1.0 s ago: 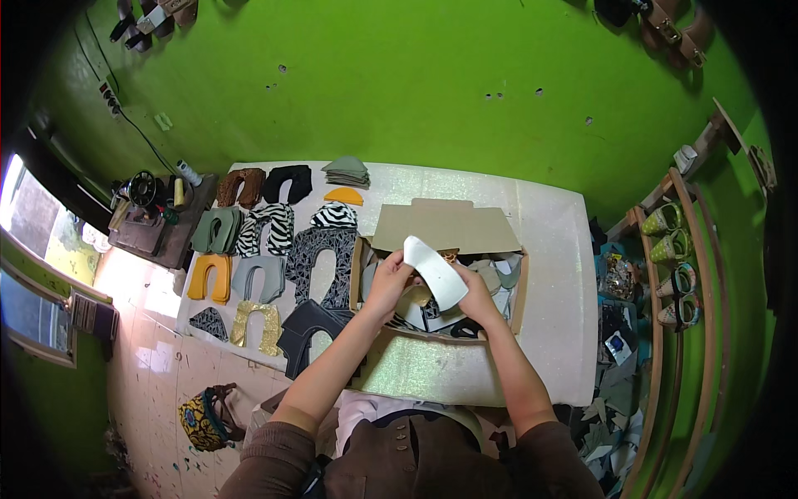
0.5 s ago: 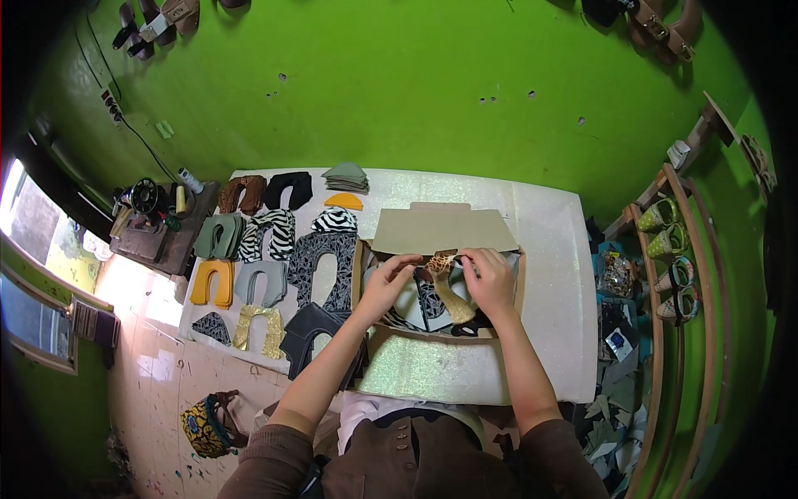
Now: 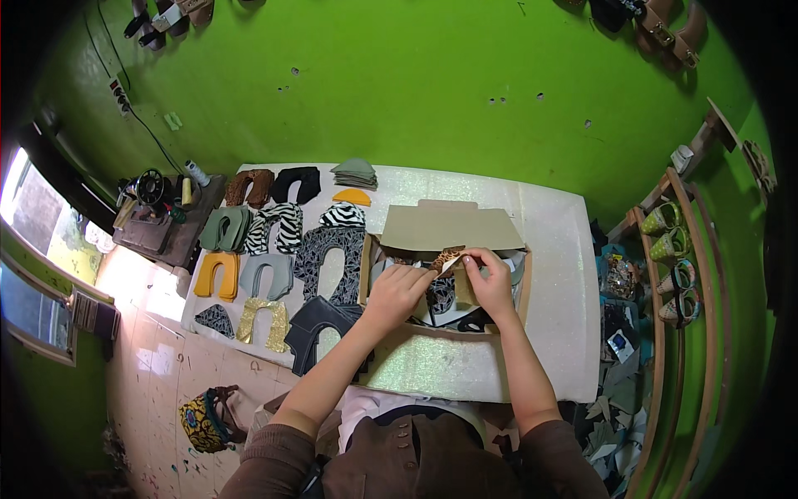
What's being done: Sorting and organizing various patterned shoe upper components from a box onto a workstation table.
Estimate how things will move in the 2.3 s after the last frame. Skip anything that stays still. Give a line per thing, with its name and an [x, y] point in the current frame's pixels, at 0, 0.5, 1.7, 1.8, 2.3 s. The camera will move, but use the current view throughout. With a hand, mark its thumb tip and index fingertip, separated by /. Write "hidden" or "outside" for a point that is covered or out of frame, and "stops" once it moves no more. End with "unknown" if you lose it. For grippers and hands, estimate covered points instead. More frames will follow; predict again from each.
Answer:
gold glitter U-shaped shoe upper with white backing: [458, 274] [423, 280] [274, 313] stops
left hand: [422, 289]/[433, 273] [374, 280]/[384, 266] [258, 312]/[257, 312] stops
right hand: [467, 259]/[466, 253] [433, 266]/[433, 263] [290, 322]/[292, 310] [289, 322]/[291, 310] [282, 323]/[281, 317]

